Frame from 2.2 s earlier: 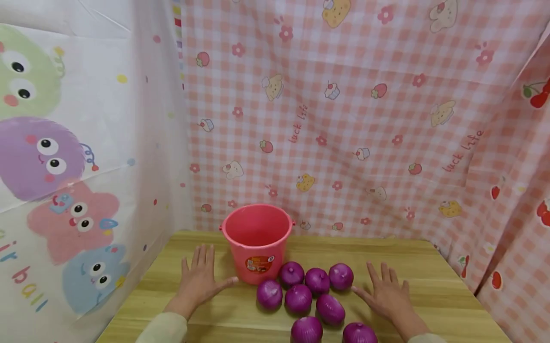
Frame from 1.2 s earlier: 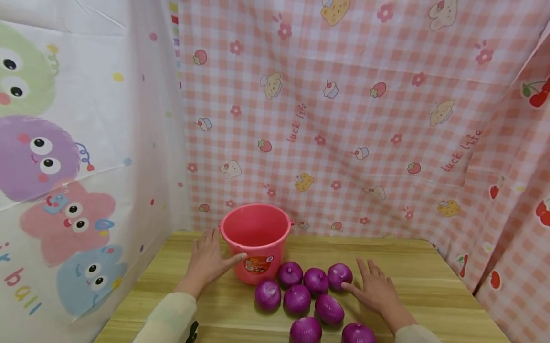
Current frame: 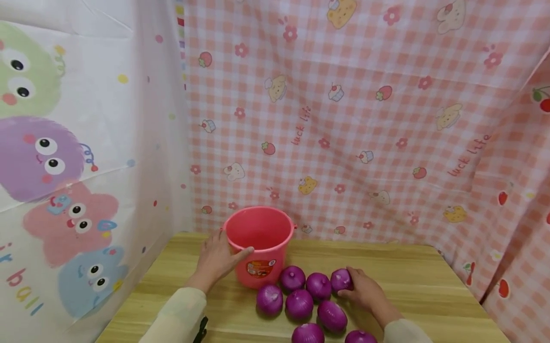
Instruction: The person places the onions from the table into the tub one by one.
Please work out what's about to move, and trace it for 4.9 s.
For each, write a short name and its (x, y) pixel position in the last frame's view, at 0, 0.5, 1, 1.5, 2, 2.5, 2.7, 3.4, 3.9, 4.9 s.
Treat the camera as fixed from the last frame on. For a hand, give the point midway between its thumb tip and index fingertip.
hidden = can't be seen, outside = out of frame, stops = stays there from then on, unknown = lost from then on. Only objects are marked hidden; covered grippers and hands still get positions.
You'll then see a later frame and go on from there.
purple onion: (342, 281) (342, 281) (346, 270) (339, 254) (322, 237) (298, 223) (289, 223) hidden hidden hidden
right hand: (338, 274) (340, 276) (343, 266) (333, 249) (316, 233) (293, 221) (286, 219) (274, 219) (284, 220) (301, 232)

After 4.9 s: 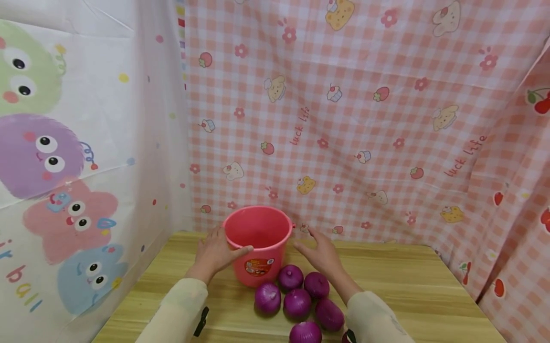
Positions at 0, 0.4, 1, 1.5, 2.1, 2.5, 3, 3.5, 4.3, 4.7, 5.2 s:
purple onion: (357, 336) (357, 336) (357, 336) (357, 336) (357, 336) (357, 336) (357, 336) (357, 335) (352, 317) (346, 304) (341, 288)
right hand: (299, 231) (307, 242) (323, 265) (340, 285) (358, 316) (358, 325) (355, 332) (356, 330) (349, 306) (344, 293) (339, 280)

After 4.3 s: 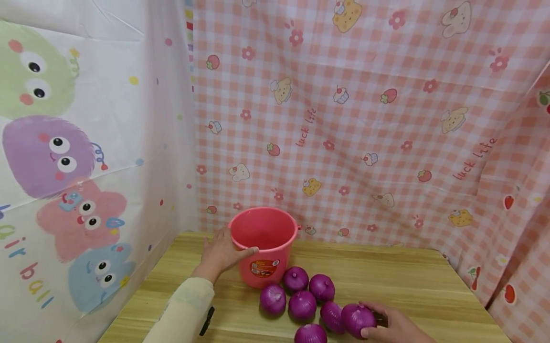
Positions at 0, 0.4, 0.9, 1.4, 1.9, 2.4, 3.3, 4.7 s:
purple onion: (358, 320) (352, 307) (347, 291) (338, 277) (326, 258) (316, 234) (298, 220) (266, 246)
right hand: (355, 309) (350, 296) (345, 282) (336, 268) (324, 250) (312, 229) (292, 216) (292, 219)

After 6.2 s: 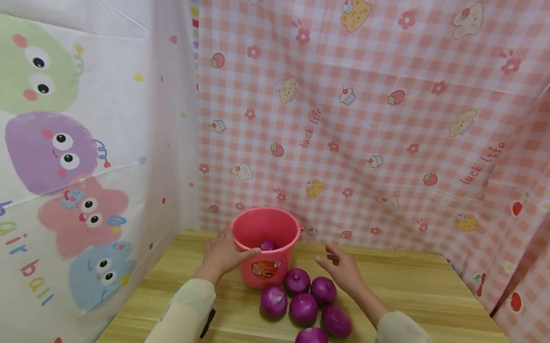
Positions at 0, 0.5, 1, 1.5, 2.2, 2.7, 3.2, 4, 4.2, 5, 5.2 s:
purple onion: (337, 321) (337, 321) (337, 321) (337, 321) (337, 321) (336, 322) (335, 322) (336, 319) (337, 317) (331, 298) (327, 291)
right hand: (317, 246) (320, 262) (330, 274) (339, 288) (339, 306) (338, 313) (333, 315) (334, 311) (334, 309) (329, 289) (326, 283)

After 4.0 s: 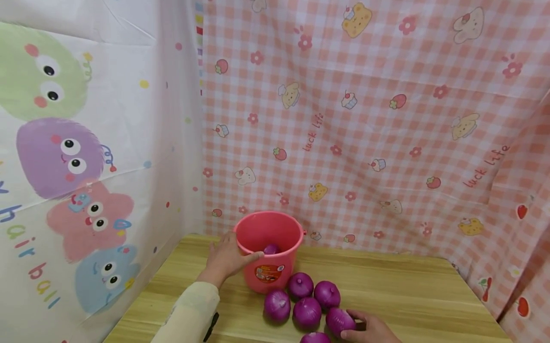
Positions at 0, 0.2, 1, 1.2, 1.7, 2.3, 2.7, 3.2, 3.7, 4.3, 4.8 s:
purple onion: (340, 323) (341, 321) (334, 301) (330, 295) (326, 276) (317, 254) (308, 240) (296, 231) (286, 227) hidden hidden
right hand: (338, 315) (338, 314) (333, 293) (329, 287) (325, 269) (315, 247) (306, 234) (292, 225) (282, 222) (278, 223) (287, 222)

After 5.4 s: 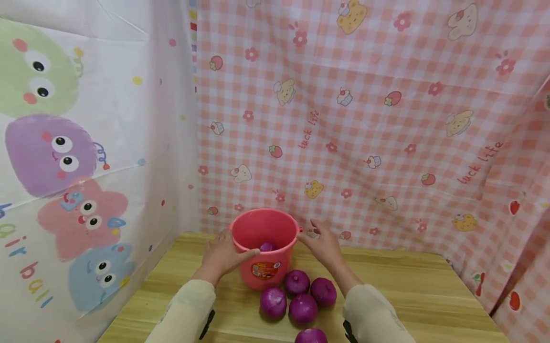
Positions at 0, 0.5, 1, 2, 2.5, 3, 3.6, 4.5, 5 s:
purple onion: (323, 292) (323, 292) (323, 292) (324, 293) (324, 292) (324, 292) (324, 291) (325, 261) (323, 244)
right hand: (301, 223) (315, 238) (325, 266) (321, 283) (322, 284) unknown

